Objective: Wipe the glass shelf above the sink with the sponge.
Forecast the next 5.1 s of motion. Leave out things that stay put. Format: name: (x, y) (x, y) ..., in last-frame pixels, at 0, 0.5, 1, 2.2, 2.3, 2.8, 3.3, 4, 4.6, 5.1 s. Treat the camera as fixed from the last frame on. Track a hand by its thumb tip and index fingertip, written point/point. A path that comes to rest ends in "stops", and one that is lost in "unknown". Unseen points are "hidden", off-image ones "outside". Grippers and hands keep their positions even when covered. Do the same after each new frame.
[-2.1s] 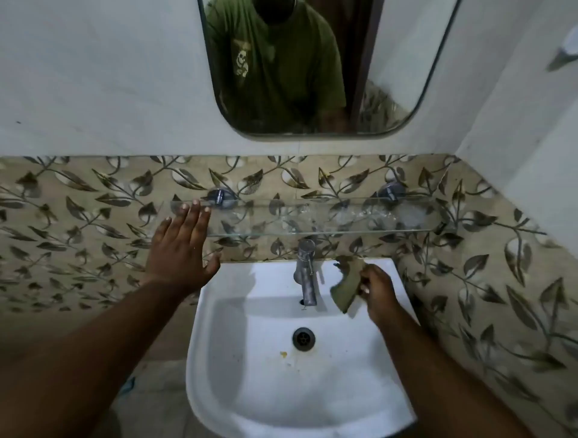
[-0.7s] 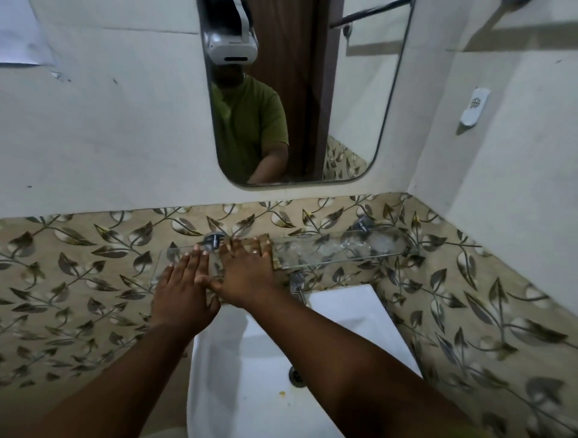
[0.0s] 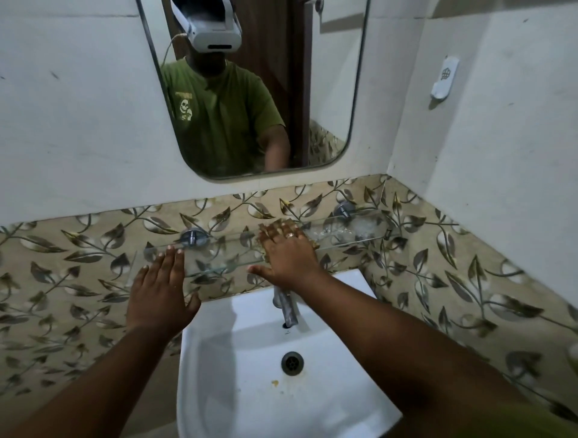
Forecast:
olive green sponge pad: (291, 235) (328, 226) (364, 216) (325, 226) (315, 229) (230, 239) (298, 231) (351, 222) (260, 238) (208, 248)
left hand: (196, 299)/(176, 256) (197, 298)/(176, 256) (198, 298)/(178, 255) (198, 298)/(179, 254) (200, 299)/(180, 255) (193, 295)/(176, 254) (193, 302)/(174, 259) (201, 295)/(182, 253) (180, 294)/(178, 254) (173, 309)/(169, 266)
right hand: (244, 265)/(262, 229) (302, 247)/(315, 219) (334, 231)/(352, 209) (280, 229)/(317, 213) (267, 234)/(305, 215) (171, 264)/(209, 232) (278, 254)/(288, 224) (319, 232)/(340, 219) (212, 260)/(245, 231) (151, 287)/(181, 244)

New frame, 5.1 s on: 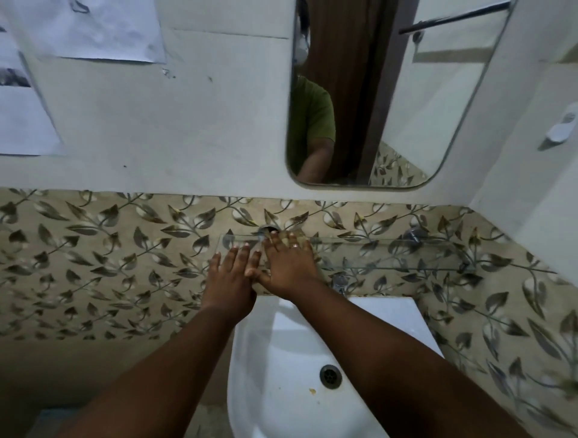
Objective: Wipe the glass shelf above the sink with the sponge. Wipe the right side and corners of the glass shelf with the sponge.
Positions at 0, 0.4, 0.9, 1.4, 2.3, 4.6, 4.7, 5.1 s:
olive green sponge pad: (294, 244) (385, 244) (449, 251) (446, 249) (404, 299) hidden (461, 308) (492, 215)
left hand: (249, 292)/(251, 253) (257, 296)/(254, 258) (260, 292)/(256, 254) (265, 303)/(253, 277) (268, 297)/(258, 264) (277, 281)/(254, 259) (275, 287)/(254, 261) (274, 290)/(257, 260)
right hand: (245, 268)/(267, 235) (353, 260)/(369, 236) (405, 230)/(441, 235) (393, 258)/(421, 239) (443, 301)/(409, 283) unknown

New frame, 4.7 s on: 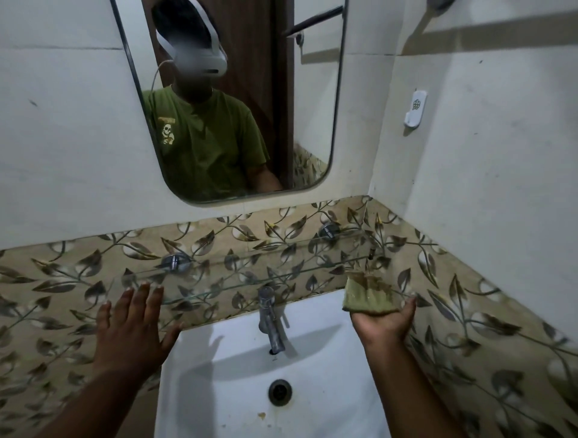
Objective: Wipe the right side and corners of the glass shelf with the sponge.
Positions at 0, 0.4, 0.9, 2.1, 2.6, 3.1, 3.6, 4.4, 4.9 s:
olive green sponge pad: (369, 294) (376, 201) (360, 241) (346, 238) (348, 268) (375, 268) (358, 206) (329, 253) (324, 250)
right hand: (408, 278)/(379, 271) (367, 212)/(369, 193) (367, 233)/(371, 250) (355, 242)/(351, 240) (362, 272)/(355, 266) (377, 263)/(380, 261) (364, 207)/(366, 208) (325, 267)/(327, 244) (309, 266)/(322, 238)

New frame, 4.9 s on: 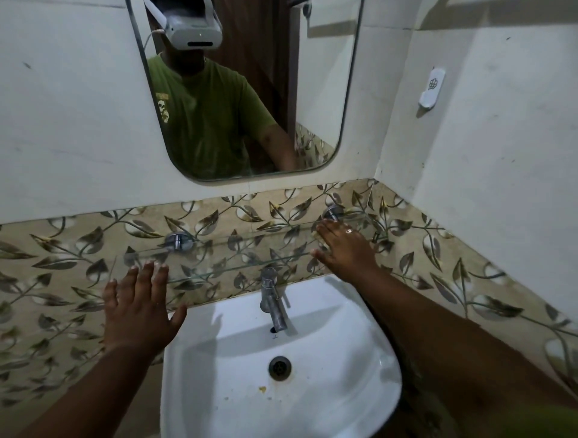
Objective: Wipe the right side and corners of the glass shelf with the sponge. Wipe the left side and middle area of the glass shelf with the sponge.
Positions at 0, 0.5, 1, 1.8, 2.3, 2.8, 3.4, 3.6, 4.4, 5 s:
olive green sponge pad: (327, 235) hidden hidden hidden hidden hidden hidden (217, 333) (174, 270) (363, 250)
left hand: (186, 310)/(162, 277) (171, 314)/(157, 277) (187, 301)/(172, 273) (109, 333)/(107, 281) (75, 320)/(74, 270) (115, 325)/(98, 279) (116, 328)/(111, 280) (149, 308)/(135, 268) (66, 299)/(95, 290) (69, 302)/(128, 268)
right hand: (312, 250)/(324, 223) (272, 257)/(292, 234) (322, 228)/(357, 216) (103, 287)/(177, 239) (137, 305)/(124, 267) (322, 276)/(320, 244) (170, 314)/(142, 292) (212, 338)/(193, 327) (221, 261)/(181, 253) (399, 267)/(369, 257)

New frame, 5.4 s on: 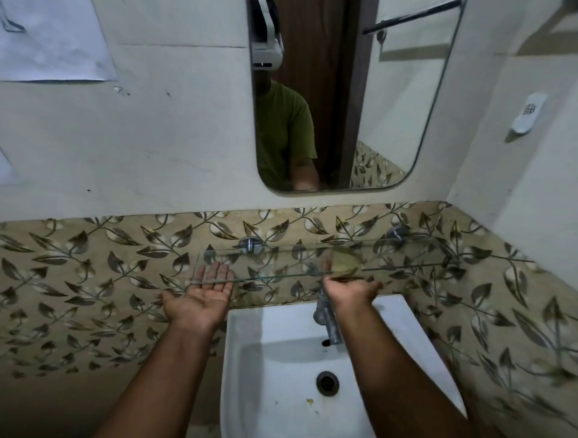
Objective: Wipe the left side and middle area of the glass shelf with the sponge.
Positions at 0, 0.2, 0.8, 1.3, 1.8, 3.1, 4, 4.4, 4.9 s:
olive green sponge pad: (342, 264) (280, 268) (403, 290) hidden hidden (325, 269) (382, 312) (378, 310) (379, 306)
left hand: (169, 285)/(212, 262) (163, 281)/(209, 261) (202, 278)/(183, 261) (230, 315)/(222, 276) (215, 323)/(218, 278) (233, 314)/(229, 284) (226, 312)/(221, 274) (226, 306)/(222, 272) (229, 305)/(224, 272)
right hand: (382, 275)/(355, 261) (314, 270)/(286, 257) (412, 268)/(407, 273) (274, 252)/(307, 246) (218, 280)/(244, 253) (334, 281)/(317, 254) (383, 303)/(385, 300) (376, 302)/(381, 298) (385, 318)/(377, 311)

